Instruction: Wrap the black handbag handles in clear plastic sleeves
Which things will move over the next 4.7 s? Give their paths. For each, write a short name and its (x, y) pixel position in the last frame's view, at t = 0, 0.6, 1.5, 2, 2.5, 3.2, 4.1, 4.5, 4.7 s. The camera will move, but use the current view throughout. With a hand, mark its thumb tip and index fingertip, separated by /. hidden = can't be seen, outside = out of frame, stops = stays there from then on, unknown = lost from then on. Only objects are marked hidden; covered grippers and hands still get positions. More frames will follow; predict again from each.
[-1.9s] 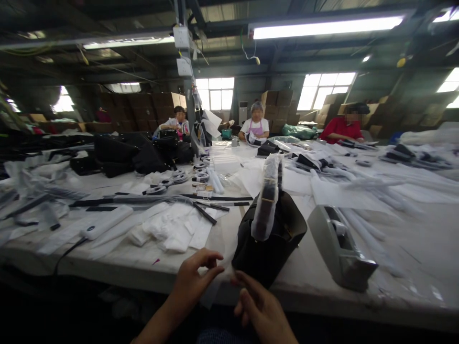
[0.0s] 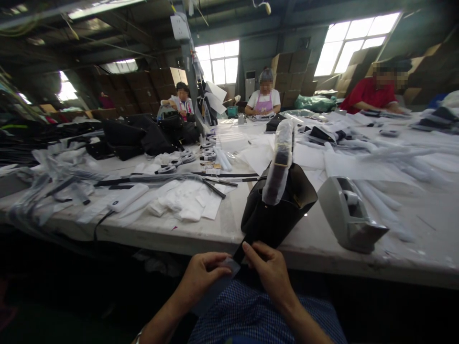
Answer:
clear plastic sleeve: (214, 289) (220, 287) (219, 284) (225, 282) (232, 287) (238, 277) (227, 286) (244, 273) (248, 254)
left hand: (230, 270)/(231, 257) (231, 269)/(234, 254) (230, 265)/(233, 252) (241, 256)/(243, 255) (242, 264)/(243, 251) (239, 270)/(239, 259) (232, 264)/(233, 251) (246, 245)/(246, 238) (251, 226)/(251, 220)
right hand: (245, 244)/(251, 265) (245, 245)/(251, 265) (245, 248)/(251, 265) (251, 242)/(250, 258) (244, 270)/(243, 265) (251, 244)/(250, 241) (244, 239)/(248, 258) (259, 247)/(253, 243) (257, 240)/(251, 236)

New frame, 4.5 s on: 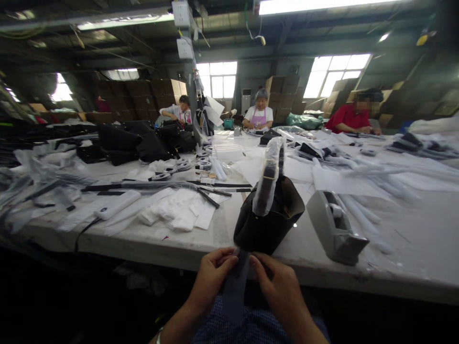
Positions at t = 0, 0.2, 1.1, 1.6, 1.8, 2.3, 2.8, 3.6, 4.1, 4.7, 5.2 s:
clear plastic sleeve: (236, 285) (240, 264) (242, 252) (238, 252) (235, 252) (238, 247) (243, 242) (238, 255) (240, 238) (244, 235) (245, 236)
left hand: (238, 256)/(239, 248) (244, 236)/(244, 230) (248, 224)/(248, 224) (244, 222)/(245, 222) (244, 218)/(246, 220) (240, 216)/(243, 220) (242, 225)/(247, 224) (228, 256)/(229, 253) (250, 232)/(249, 235) (253, 236)/(247, 233) (253, 236)/(247, 234)
right hand: (252, 257)/(246, 254) (249, 250)/(244, 246) (253, 222)/(250, 235) (249, 221)/(248, 234) (251, 221)/(248, 234) (247, 218)/(245, 229) (246, 220)/(244, 229) (250, 218)/(251, 239) (270, 221)/(267, 237) (366, 218)/(349, 223) (366, 245)/(359, 246)

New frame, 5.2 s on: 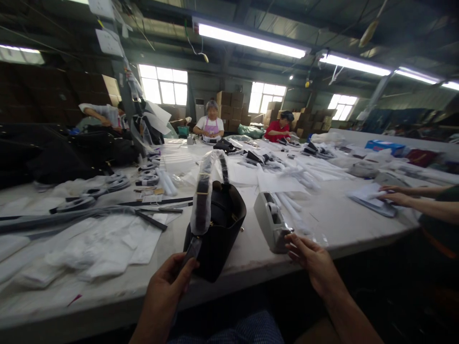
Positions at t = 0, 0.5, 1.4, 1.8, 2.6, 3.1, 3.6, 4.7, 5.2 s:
black handbag: (215, 226) (216, 227) (215, 224) (215, 223) (213, 225) (213, 228) (207, 237) (208, 233) (209, 227)
clear plastic sleeve: (189, 262) (190, 262) (185, 265) (186, 268) (190, 272) (183, 281) (184, 295) hidden hidden
piece of clear tape: (288, 235) (215, 268) (194, 256) (193, 258) (194, 261) (191, 265) hidden hidden hidden
left hand: (197, 260)/(195, 257) (196, 260)/(196, 253) (192, 264)/(196, 259) (185, 260)/(190, 277) (192, 264)/(194, 287) (186, 265)/(189, 286) (194, 262)/(202, 275) (187, 269)/(189, 262) (158, 249)/(165, 258)
right hand: (291, 237)/(288, 237) (219, 265)/(217, 273) (195, 258)/(194, 266) (198, 261)/(195, 264) (189, 263)/(185, 270) (196, 248)/(171, 263) (223, 169)/(215, 173) (221, 156)/(224, 141) (179, 256)/(177, 267)

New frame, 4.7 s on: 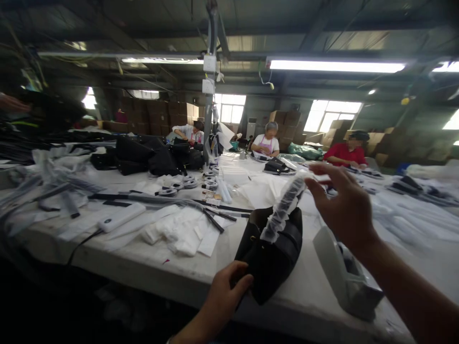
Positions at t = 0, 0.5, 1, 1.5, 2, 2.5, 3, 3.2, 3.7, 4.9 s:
black handbag: (271, 250) (275, 245) (277, 244) (278, 243) (278, 245) (276, 246) (275, 242) stops
clear plastic sleeve: (210, 237) (210, 237) (209, 238) (220, 235) (233, 264) (221, 279) (205, 305) (205, 303) (201, 311) (206, 312)
left hand: (251, 277)/(250, 272) (227, 248)/(228, 258) (205, 235)/(205, 231) (213, 241)/(209, 230) (237, 261)/(236, 249) (226, 267)/(221, 265) (215, 290)/(214, 285) (213, 290)/(213, 285) (213, 287)/(213, 288) (217, 287)/(214, 297)
right hand: (307, 183)/(309, 169) (250, 261)/(242, 272) (250, 262)/(241, 274) (251, 259)/(238, 266) (246, 260)/(237, 271) (251, 261)/(240, 269) (256, 248)/(246, 245) (254, 248)/(244, 245) stops

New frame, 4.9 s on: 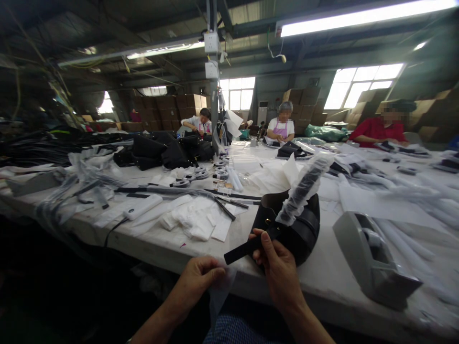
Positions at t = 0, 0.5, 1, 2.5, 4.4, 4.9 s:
clear plastic sleeve: (219, 290) (224, 286) (260, 259) (260, 245) hidden (259, 251)
left hand: (229, 269)/(227, 277) (233, 263)/(235, 270) (270, 235)/(272, 237) (258, 247)/(263, 242) unknown
right hand: (262, 234)/(254, 231) (258, 238)/(249, 238) (274, 252)/(265, 254) (265, 232)/(260, 248) (418, 255)/(394, 258) (417, 295)/(411, 293)

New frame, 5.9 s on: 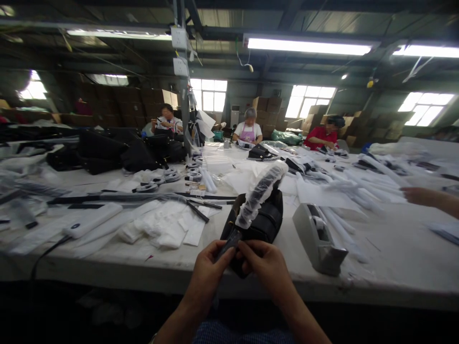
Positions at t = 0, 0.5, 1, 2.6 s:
clear plastic sleeve: (227, 250) (228, 254) (233, 254) (241, 252)
left hand: (235, 248)/(236, 245) (231, 245)/(231, 259) (237, 253)/(236, 271) (241, 251)/(244, 263)
right hand: (238, 242)/(236, 253) (243, 250)/(238, 254) (233, 248)/(226, 250) (291, 158)/(272, 166)

